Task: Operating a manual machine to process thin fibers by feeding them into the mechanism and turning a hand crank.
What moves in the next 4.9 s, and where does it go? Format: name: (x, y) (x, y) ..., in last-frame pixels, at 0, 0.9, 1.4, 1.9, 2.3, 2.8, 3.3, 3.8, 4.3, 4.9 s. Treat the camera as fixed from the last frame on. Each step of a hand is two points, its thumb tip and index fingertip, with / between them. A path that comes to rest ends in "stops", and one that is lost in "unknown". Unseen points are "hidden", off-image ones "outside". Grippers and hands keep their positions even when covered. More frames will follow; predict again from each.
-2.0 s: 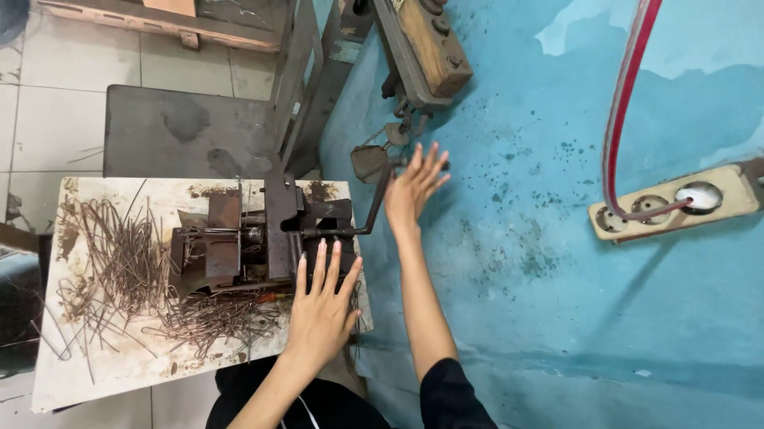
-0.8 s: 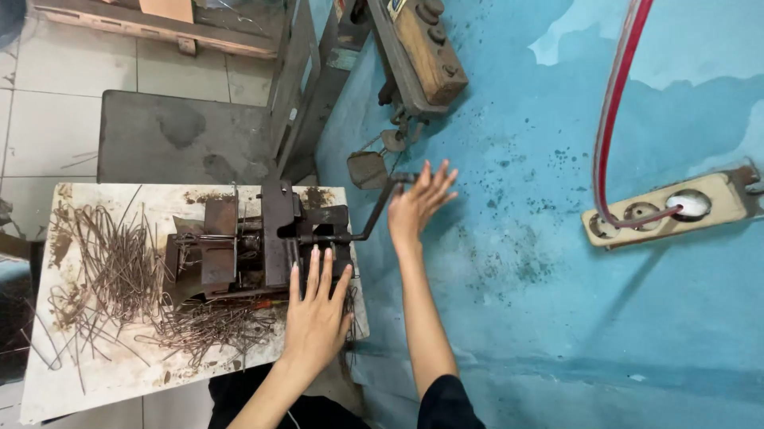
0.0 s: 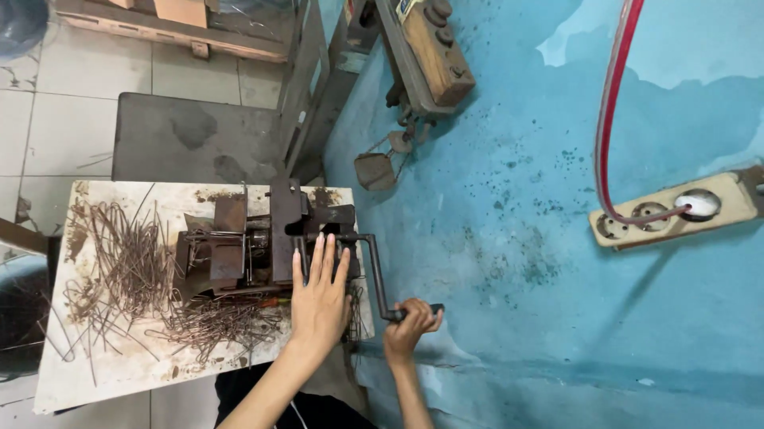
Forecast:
metal hand crank with shaft: (378, 276) (366, 240) (379, 274) (376, 197) (369, 242) (384, 244) (366, 241) (361, 253) (345, 255) (345, 255)
hinged metal clamp lever: (298, 238) (300, 240) (294, 242) (292, 244) (291, 246) (294, 242) (291, 247) (287, 249) (297, 238) (277, 98)
left hand: (347, 299)/(349, 250) (351, 295)/(346, 250) (354, 294)/(346, 248) (352, 297)/(347, 254) (347, 296)/(338, 255) (348, 300)/(344, 257) (348, 307)/(342, 267) (346, 296)/(348, 264) (256, 271)/(256, 243) (311, 292)/(308, 251)
right hand: (397, 303)/(401, 307) (357, 236)/(360, 219) (402, 303)/(401, 303) (393, 180)/(404, 141) (359, 262)/(357, 251) (423, 238)/(433, 246) (356, 219)/(368, 196) (360, 286)/(370, 263) (290, 245)/(301, 219) (295, 131)/(295, 112)

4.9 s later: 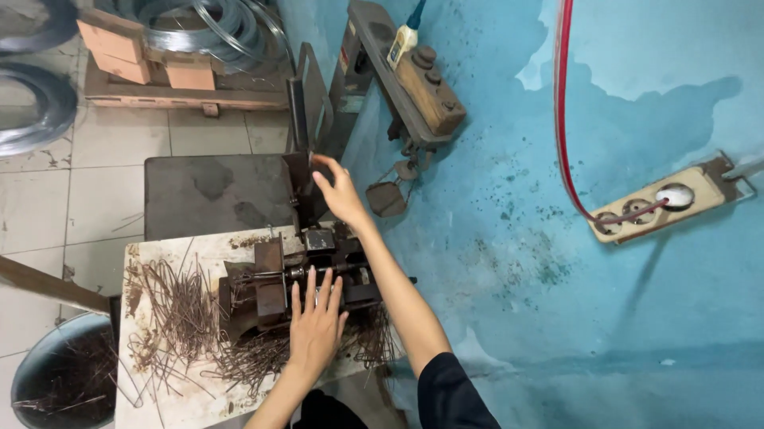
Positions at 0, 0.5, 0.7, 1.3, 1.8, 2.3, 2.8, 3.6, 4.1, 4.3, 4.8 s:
metal hand crank with shaft: (372, 274) (393, 272) (400, 269) stops
thin rusty wire piece: hidden hidden hidden hidden hidden (213, 337) (211, 330) (317, 287) (306, 266) (300, 268) (294, 272)
left hand: (347, 313)/(340, 277) (344, 296)/(356, 263) (342, 297)/(355, 266) (254, 283)/(253, 263) (203, 351)/(194, 336) (216, 337)/(202, 333) (187, 338)/(185, 316) (294, 305)/(309, 283) (252, 302)/(263, 287) (251, 302)/(262, 288) (255, 291)/(266, 280)
right hand: (316, 174)/(313, 157) (381, 251)/(375, 260) (396, 251)/(390, 265) (313, 268)/(310, 265) (213, 351)/(214, 332) (216, 347)/(212, 332) (222, 349)/(214, 337) (334, 276)/(332, 270) (342, 257)/(340, 254) (341, 259)/(339, 256) (322, 270)/(321, 267)

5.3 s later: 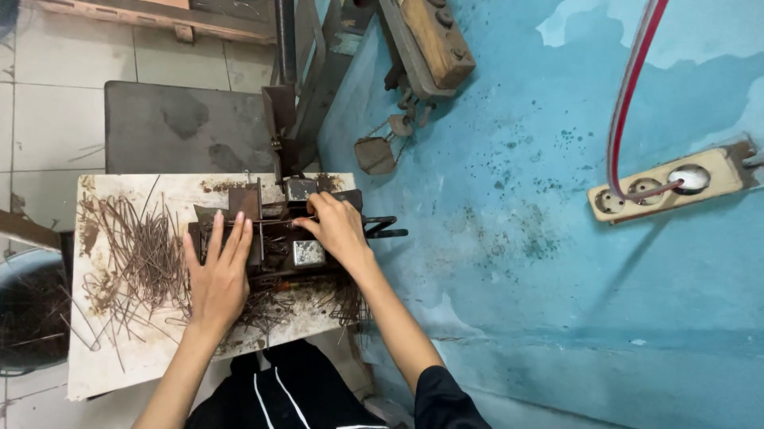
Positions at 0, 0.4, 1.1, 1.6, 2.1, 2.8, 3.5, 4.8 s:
metal hand crank with shaft: (382, 225) (382, 225) (382, 225) (382, 227) (381, 224) (374, 225) (405, 218) (383, 177)
thin rusty wire piece: (272, 223) (277, 229) (273, 263) hidden hidden hidden hidden hidden
left hand: (232, 262)/(251, 222) (242, 260)/(256, 222) (284, 263)/(256, 220) (265, 265)/(270, 224) (266, 263)/(270, 224) (271, 265)/(256, 216) stops
right hand: (296, 223)/(309, 212) (295, 238)/(309, 238) (278, 306)/(276, 281) (398, 217)/(403, 213) (392, 213)/(372, 224) (369, 211)/(366, 230) (377, 215)/(376, 212) (378, 201)/(367, 198)

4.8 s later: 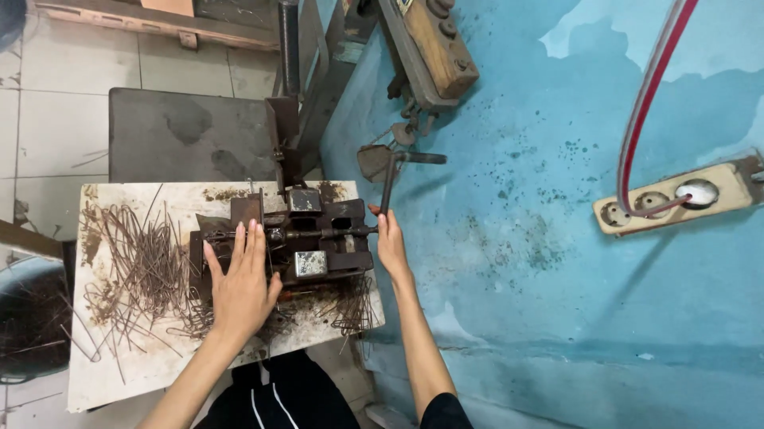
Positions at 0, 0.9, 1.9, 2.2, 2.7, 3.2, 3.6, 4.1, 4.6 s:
metal hand crank with shaft: (388, 188) (377, 236) (376, 246) (402, 248) (372, 201) (378, 261) (376, 250) (390, 270) (403, 211)
hinged metal clamp lever: (290, 95) (293, 105) (315, 235) stops
left hand: (275, 277)/(261, 227) (299, 116)/(279, 101) (391, 353)/(380, 306) (379, 325)/(375, 291) (377, 316)/(372, 289) (374, 310)/(373, 280) (369, 308)/(368, 282) (349, 309)/(365, 282) (368, 303)/(371, 268)
right hand: (382, 212)/(371, 208) (380, 216)/(372, 218) (386, 283)/(380, 280) (436, 280)/(428, 265) (388, 207)/(382, 168) (390, 297)/(388, 288) (379, 285)/(382, 275) (418, 305)/(410, 299) (440, 189)/(447, 185)

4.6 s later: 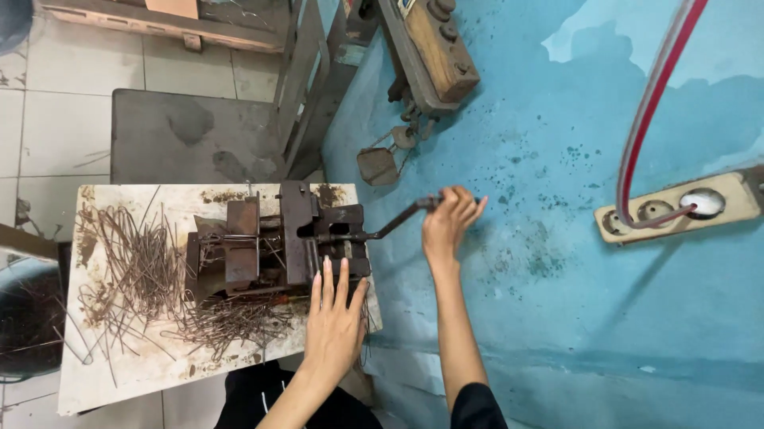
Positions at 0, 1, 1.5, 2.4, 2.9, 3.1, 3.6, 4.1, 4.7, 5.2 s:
metal hand crank with shaft: (399, 219) (372, 235) (381, 272) (364, 213) (373, 239) (383, 270) (392, 198) (375, 252) (385, 194) (378, 253)
left hand: (362, 313)/(365, 278) (365, 309)/(360, 275) (365, 308)/(360, 276) (347, 317)/(364, 286) (345, 311)/(359, 284) (347, 311)/(362, 284) (347, 323)/(367, 287) (352, 310)/(361, 289) (356, 318)/(371, 281) (351, 316)/(365, 282)
right hand: (437, 196)/(444, 193) (367, 241)/(364, 222) (400, 310)/(396, 304) (368, 207)/(368, 185) (375, 262)/(368, 251) (398, 307)/(396, 300) (423, 165)/(429, 157) (379, 289)/(380, 280) (411, 167)/(409, 154) (384, 292)/(383, 283)

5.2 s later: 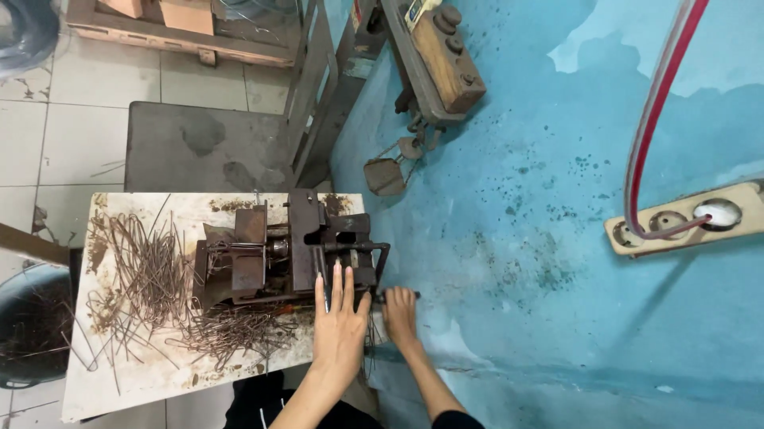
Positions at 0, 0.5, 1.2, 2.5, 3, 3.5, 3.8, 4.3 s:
metal hand crank with shaft: (381, 265) (407, 240) (379, 245) (381, 264) (383, 239) (383, 239) (383, 239) (382, 263)
hinged metal clamp lever: (316, 248) (314, 247) (313, 251) (314, 255) (327, 207) (295, 108) stops
left hand: (351, 328)/(366, 293) (354, 331)/(371, 302) (352, 322)/(360, 300) (352, 308)/(361, 292) (270, 272)/(271, 256) (311, 291)/(316, 268) (328, 292)/(331, 262) (337, 292)/(339, 255)
right hand: (386, 304)/(386, 295) (446, 223)/(454, 231) (371, 250)/(369, 233) (361, 307)/(382, 292) (312, 197)/(322, 186) (296, 106)/(305, 80) (339, 162)/(332, 150) (380, 239)/(372, 257)

